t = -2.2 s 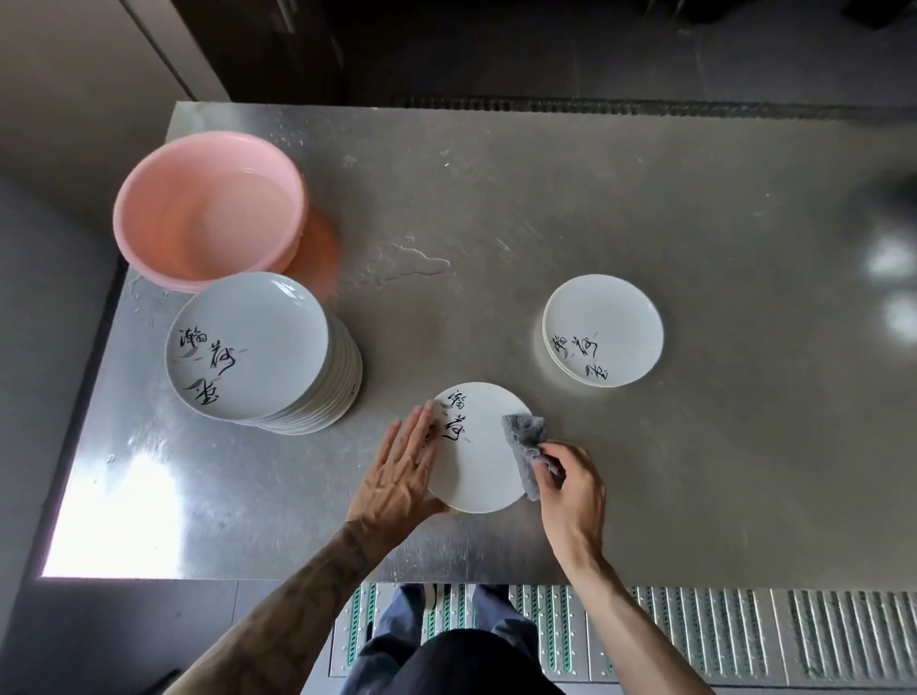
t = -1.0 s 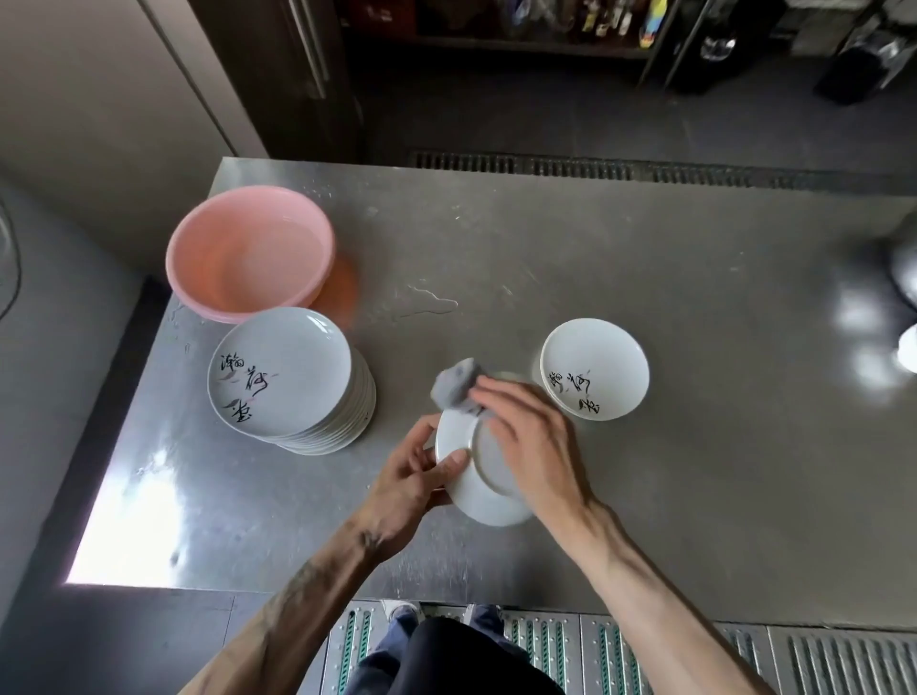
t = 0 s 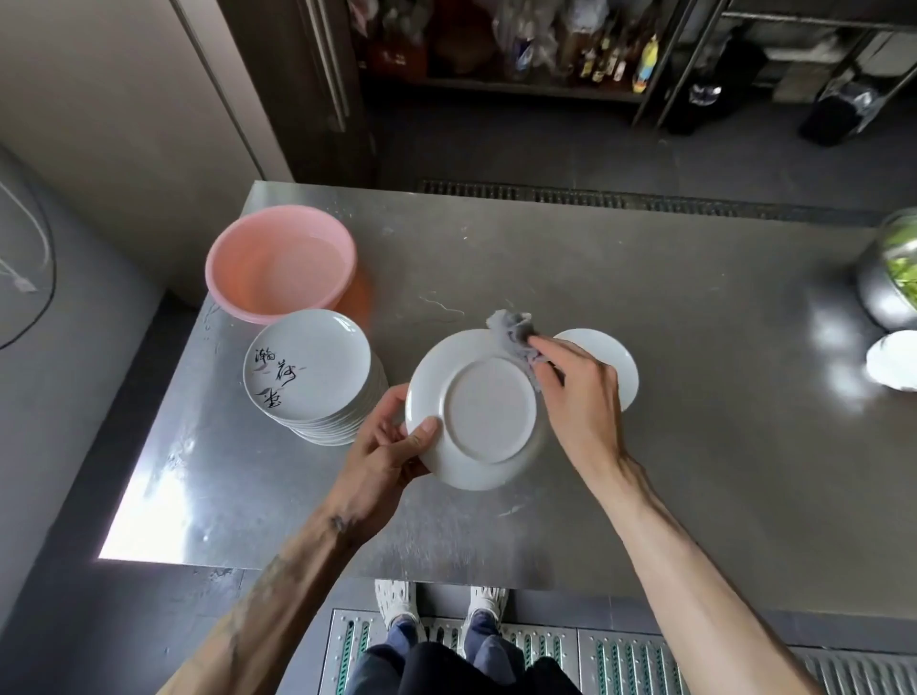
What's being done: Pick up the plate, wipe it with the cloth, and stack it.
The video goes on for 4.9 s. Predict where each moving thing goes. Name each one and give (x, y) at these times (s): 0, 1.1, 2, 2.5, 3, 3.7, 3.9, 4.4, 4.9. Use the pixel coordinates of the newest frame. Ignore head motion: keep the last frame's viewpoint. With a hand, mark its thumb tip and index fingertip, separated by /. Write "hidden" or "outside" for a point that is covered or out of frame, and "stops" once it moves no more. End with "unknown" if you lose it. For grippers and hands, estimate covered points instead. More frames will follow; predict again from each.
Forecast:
grey cloth: (513, 332) (430, 380) (441, 393) (463, 381) (533, 359) (514, 349) (487, 378) (542, 330) (435, 355)
white plate with calligraphy: (477, 410) (481, 389) (478, 375) (465, 363) (470, 365) (470, 368) (469, 370) (483, 389) (484, 414)
left hand: (438, 421)/(440, 392) (440, 409)/(443, 368) (440, 395)/(440, 367) (429, 386)/(432, 359) (425, 380)/(427, 354) (426, 384)/(429, 356) (429, 385)/(431, 360) (434, 399)/(438, 373) (452, 410)/(456, 390)
right hand: (545, 363)/(532, 337) (480, 418)/(452, 377) (486, 431)/(461, 394) (503, 429)/(490, 392) (553, 405)/(550, 367) (549, 394)/(531, 353) (527, 424)/(512, 384) (573, 368)/(559, 336) (485, 370)/(450, 345)

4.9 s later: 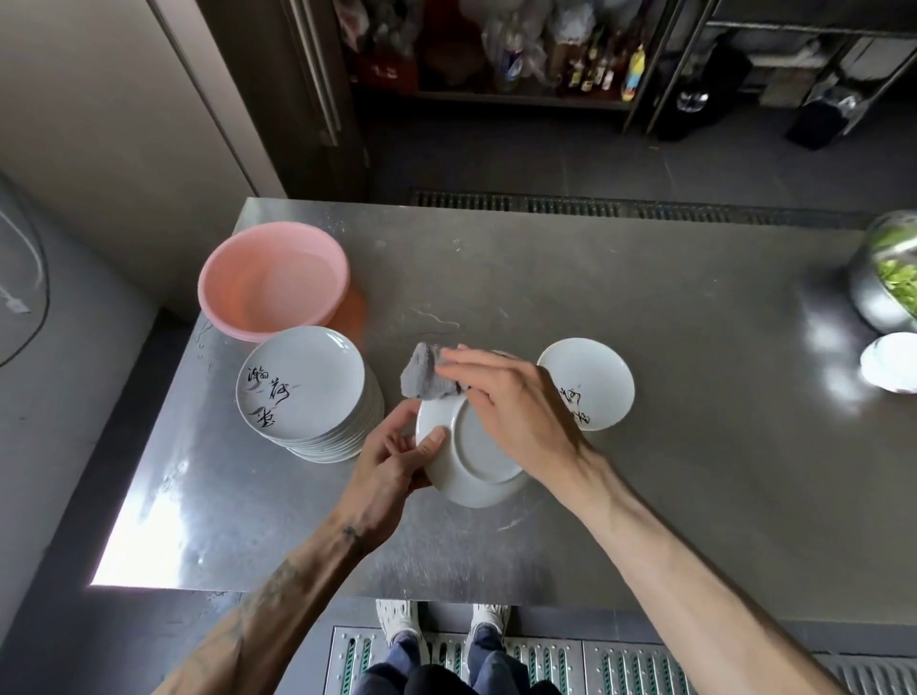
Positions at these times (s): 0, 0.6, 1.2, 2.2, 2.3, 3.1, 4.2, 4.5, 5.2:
grey cloth: (427, 373) (566, 385) (621, 382) (633, 371) (636, 371) (576, 375) (502, 397) (497, 423) (444, 432)
white plate with calligraphy: (477, 431) (511, 412) (553, 391) (584, 383) stops
white plate with calligraphy: (299, 383) (299, 383) (299, 383) (299, 383) (299, 383) (299, 383) (391, 401) (469, 455) (485, 464)
left hand: (445, 427)/(450, 407) (484, 428)/(491, 418) (527, 422)/(515, 374) (564, 421)/(561, 351) (564, 422)/(560, 352) (408, 379)/(405, 367) (323, 423)/(338, 388) (415, 460)/(436, 426) (465, 496)/(431, 428)
right hand: (478, 386)/(442, 362) (556, 357)/(563, 380) (615, 393)/(625, 392) (633, 392)/(634, 372) (636, 382)/(635, 374) (582, 379)/(580, 374) (510, 399)/(505, 404) (511, 439)/(506, 424) (446, 459)/(442, 440)

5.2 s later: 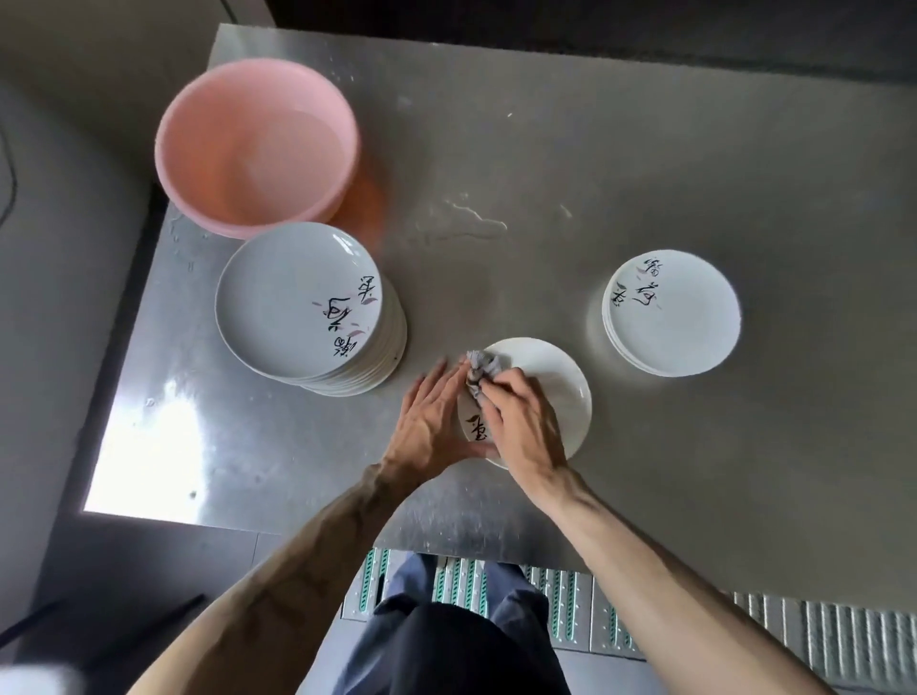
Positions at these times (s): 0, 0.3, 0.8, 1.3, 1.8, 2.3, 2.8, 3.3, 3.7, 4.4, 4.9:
grey cloth: (481, 370) (490, 366) (495, 370) (488, 395) (517, 376) (550, 362) (486, 424) (495, 432) (508, 434) (542, 433) (570, 397)
left hand: (504, 452)/(465, 362) (503, 455)/(467, 360) (505, 458)/(468, 362) (504, 457)/(469, 360) (503, 457)/(473, 360) (505, 455)/(474, 360) (502, 463)/(475, 364) (505, 463)/(477, 364) (508, 462)/(480, 364) stops
right hand: (483, 404)/(479, 380) (497, 397)/(492, 378) (509, 408)/(499, 386) (498, 431)/(486, 407) (525, 415)/(518, 389) (567, 399)/(561, 371) (508, 456)/(500, 429) (510, 475)/(499, 446) (526, 482)/(515, 453) (548, 459)/(547, 435) (575, 428)/(575, 404)

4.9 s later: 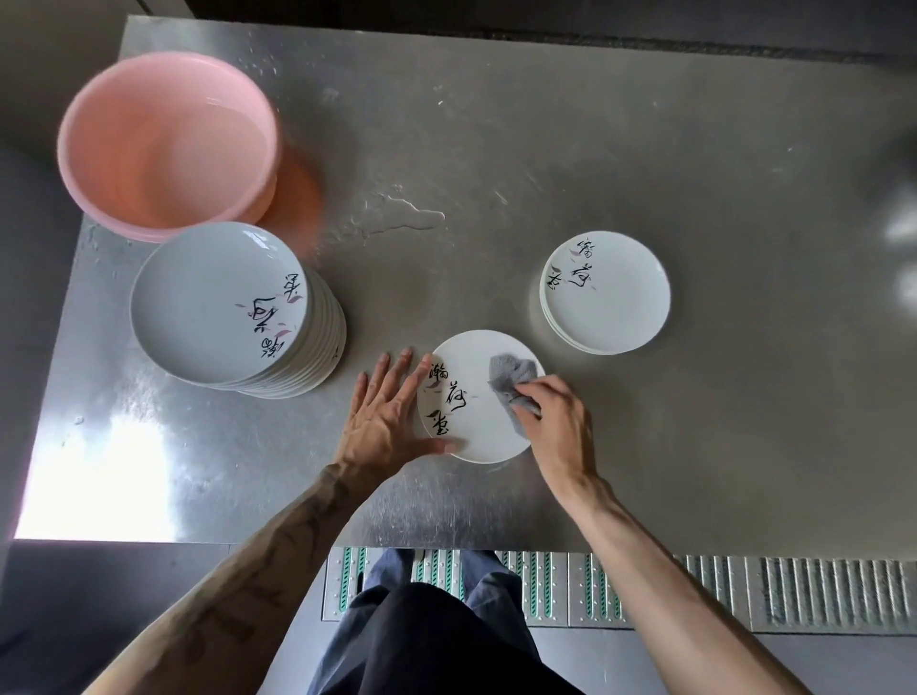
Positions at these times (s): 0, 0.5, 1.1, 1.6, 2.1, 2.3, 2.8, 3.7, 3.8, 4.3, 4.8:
grey cloth: (512, 381) (514, 364) (465, 390) (506, 382) (538, 372) (550, 385) (559, 301) (400, 315) (431, 278) (448, 287) (488, 282)
white plate with calligraphy: (481, 396) (481, 396) (481, 396) (481, 396) (485, 393) (487, 389) (503, 372) (493, 357) (486, 366) (487, 345) (476, 332)
left hand: (459, 446)/(424, 354) (461, 446)/(426, 354) (461, 447)/(425, 353) (459, 445)/(423, 355) (465, 453)/(472, 387) (462, 432)/(476, 389) (477, 397)/(487, 383) (443, 387)/(452, 340) (439, 390)/(451, 343) (434, 380)/(449, 337) (424, 362)/(436, 323)
right hand: (517, 411)/(517, 388) (529, 393)/(526, 371) (460, 412)/(466, 403) (514, 410)/(512, 398) (544, 397)/(547, 387) (555, 396)/(559, 389) (568, 332)/(567, 307) (461, 345)/(425, 300) (489, 314)/(469, 265) (490, 340)/(485, 289) (512, 331)/(506, 290)

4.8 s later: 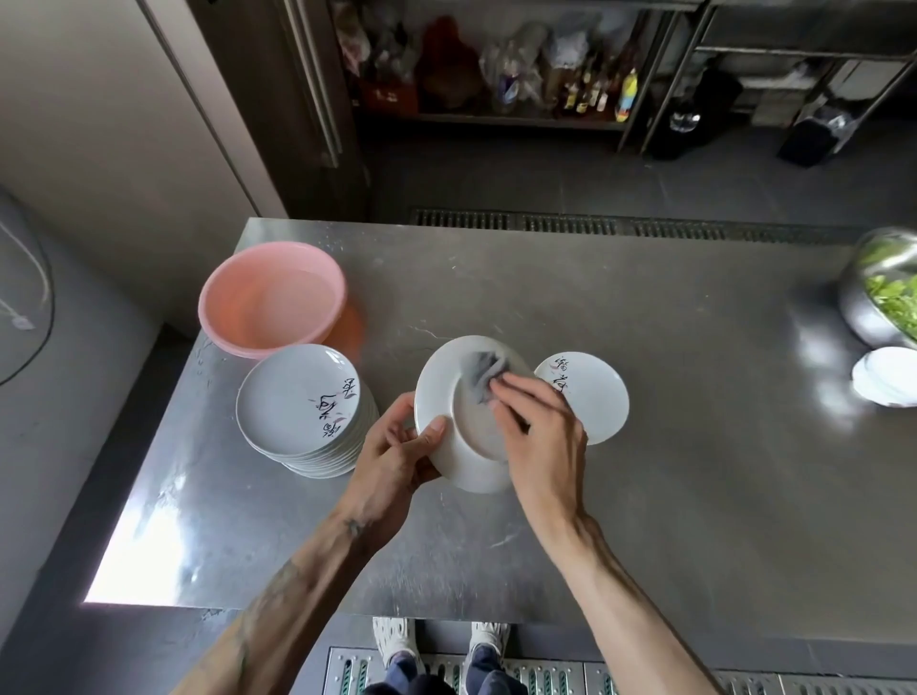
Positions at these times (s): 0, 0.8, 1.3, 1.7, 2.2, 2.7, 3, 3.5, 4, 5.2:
grey cloth: (484, 374) (475, 359) (481, 399) (440, 399) (481, 395) (506, 388) (515, 339) (450, 344) (560, 392) (631, 400)
white plate with calligraphy: (479, 414) (480, 411) (469, 409) (470, 385) (458, 377) (461, 381) (473, 402) (472, 420) (492, 415) (584, 386)
left hand: (448, 417)/(454, 398) (447, 415)/(453, 397) (438, 419)/(442, 403) (438, 409)/(443, 384) (432, 398)/(435, 379) (431, 404)/(434, 379) (428, 416)/(438, 393) (437, 420)/(448, 403) (450, 420)/(461, 403) (551, 395)/(547, 363)
right hand: (499, 403)/(495, 379) (494, 388)/(489, 364) (491, 436)/(487, 410) (463, 430)/(456, 404) (488, 428)/(491, 406) (514, 417)/(518, 397) (532, 358)/(529, 346) (479, 361)/(466, 346) (563, 371)/(565, 389) (634, 400)/(635, 399)

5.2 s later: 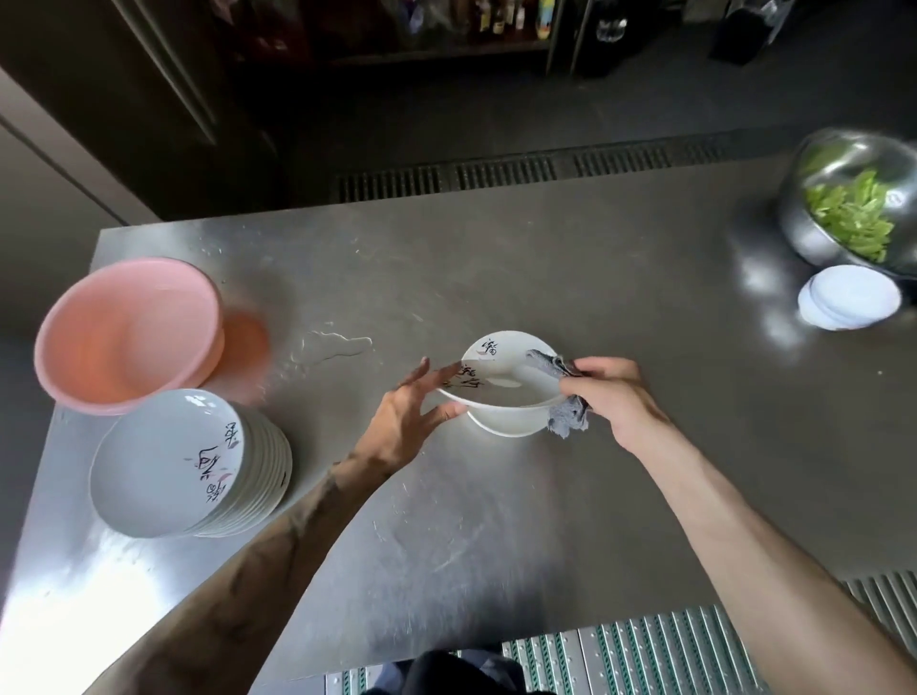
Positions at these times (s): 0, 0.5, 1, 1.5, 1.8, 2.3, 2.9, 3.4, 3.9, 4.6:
grey cloth: (559, 391) (557, 361) (555, 367) (576, 377) (547, 389) (416, 432) (397, 455) (407, 470) (405, 471) (352, 507)
white plate with calligraphy: (166, 463) (166, 463) (166, 463) (166, 463) (166, 463) (179, 457) (189, 465) (385, 498) (400, 501) (400, 501)
left hand: (464, 406)/(458, 364) (488, 430)/(467, 353) (494, 435)/(479, 356) (495, 437)/(475, 358) (443, 441)/(423, 399) (143, 503)/(116, 471) (113, 522)/(124, 484) (326, 521)/(345, 477) (392, 550)/(348, 474) (386, 547)/(343, 473)
right hand: (562, 391)/(563, 390) (563, 388)/(557, 358) (562, 389)/(560, 366) (589, 386)/(585, 367) (557, 395)/(556, 375) (427, 433)/(420, 420) (409, 460)/(404, 438) (428, 487)/(418, 466) (411, 490)/(411, 480) (354, 531)/(352, 519)

